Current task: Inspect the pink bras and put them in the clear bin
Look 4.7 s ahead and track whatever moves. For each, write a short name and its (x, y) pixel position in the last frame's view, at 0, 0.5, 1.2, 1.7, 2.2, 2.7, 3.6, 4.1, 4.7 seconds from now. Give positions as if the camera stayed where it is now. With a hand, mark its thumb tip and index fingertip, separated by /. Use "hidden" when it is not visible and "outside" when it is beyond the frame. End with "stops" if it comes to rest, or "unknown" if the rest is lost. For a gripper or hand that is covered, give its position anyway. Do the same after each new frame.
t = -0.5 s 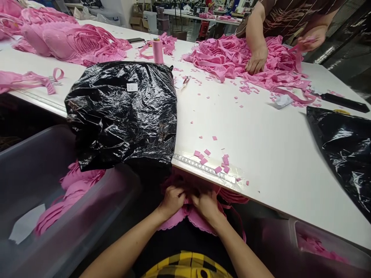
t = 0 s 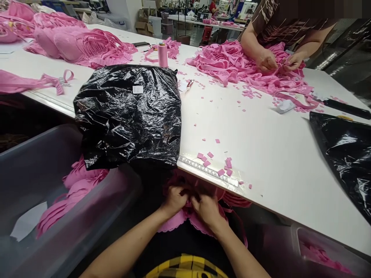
pink lace-edged bra: (187, 214) (187, 216) (188, 215) (188, 216) (189, 216) (188, 208) (203, 214) (200, 210) (196, 211)
left hand: (186, 190)/(193, 190) (189, 189)/(194, 188) (194, 188)/(191, 190) (191, 195)/(194, 193) (195, 198)/(192, 197) (192, 195)/(187, 198) (197, 199)/(195, 200) (190, 198)/(188, 201) (185, 205)/(188, 195)
right hand: (195, 195)/(190, 191) (197, 194)/(193, 192) (197, 194)/(194, 197) (198, 199)/(196, 206) (199, 202)/(198, 210) (198, 203)/(197, 211) (221, 199)/(220, 194) (214, 205)/(214, 193) (215, 204)/(209, 203)

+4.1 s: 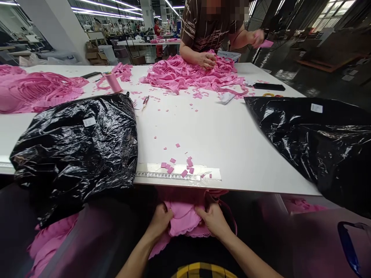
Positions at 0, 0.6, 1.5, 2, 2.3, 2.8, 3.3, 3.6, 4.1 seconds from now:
pink lace-edged bra: (184, 218) (181, 219) (177, 217) (180, 223) (181, 217) (179, 215) (180, 219) (180, 227) (179, 229)
left hand: (174, 209)/(172, 213) (171, 218)/(172, 207) unknown
right hand: (195, 207)/(194, 195) (196, 205)/(192, 206) (189, 209)/(188, 215) (191, 207)/(195, 219) (198, 204)/(209, 216) (196, 210)/(203, 223) (190, 211)/(202, 220) (188, 219)/(191, 214) (183, 220)/(182, 215)

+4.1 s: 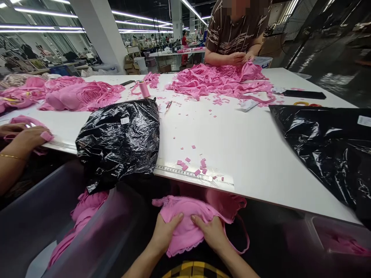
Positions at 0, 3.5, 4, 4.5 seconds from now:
right hand: (192, 215)/(191, 211) (159, 147)/(157, 150) (161, 149)/(159, 151) (165, 150)/(159, 150)

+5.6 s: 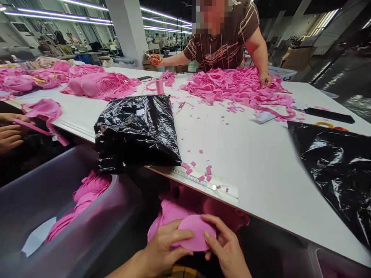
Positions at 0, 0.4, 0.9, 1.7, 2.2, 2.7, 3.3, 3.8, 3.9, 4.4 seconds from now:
pink oval bra pad: (196, 232) (197, 227) (203, 232) (199, 235) (209, 240) (203, 246) (205, 242) (207, 237) (208, 242) (211, 248)
left hand: (192, 255)/(196, 237) (193, 237)/(195, 237) (199, 232)/(199, 214) (201, 230)/(201, 228) (201, 235)/(200, 234) (200, 259)/(209, 243) (198, 242)/(210, 243) (204, 237)/(210, 240) (205, 236)/(209, 240) (202, 238)/(205, 243)
right hand: (207, 230)/(203, 215) (199, 242)/(196, 238) (205, 234)/(207, 225) (204, 237)/(199, 234) (205, 237)/(203, 222) (208, 240)/(209, 246) unknown

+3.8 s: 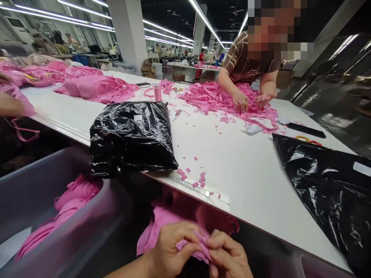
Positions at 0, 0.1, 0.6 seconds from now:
pink oval bra pad: (201, 246) (202, 250) (204, 258)
right hand: (211, 249)/(208, 252) (210, 250)/(207, 251) (195, 263)/(198, 255)

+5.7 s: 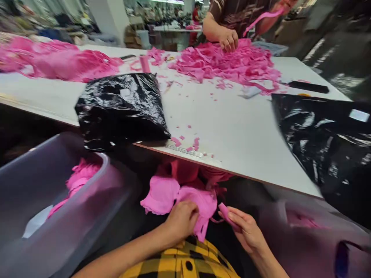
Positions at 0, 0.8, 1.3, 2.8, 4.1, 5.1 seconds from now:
pink lace-edged bra: (180, 199) (185, 199) (185, 198) (182, 192) (181, 191) (183, 196)
pink oval bra pad: (227, 215) (218, 215) (212, 222) hidden hidden hidden
left hand: (199, 215)/(200, 217) (200, 217)/(200, 222) (201, 218)/(203, 223) (195, 204)/(197, 205) (203, 205)/(210, 210) (207, 212)/(214, 231)
right hand: (227, 210)/(221, 208) (219, 216)/(216, 215) (219, 229)/(212, 221) (203, 208)/(200, 210) (207, 206)/(203, 207) (205, 204)/(201, 199)

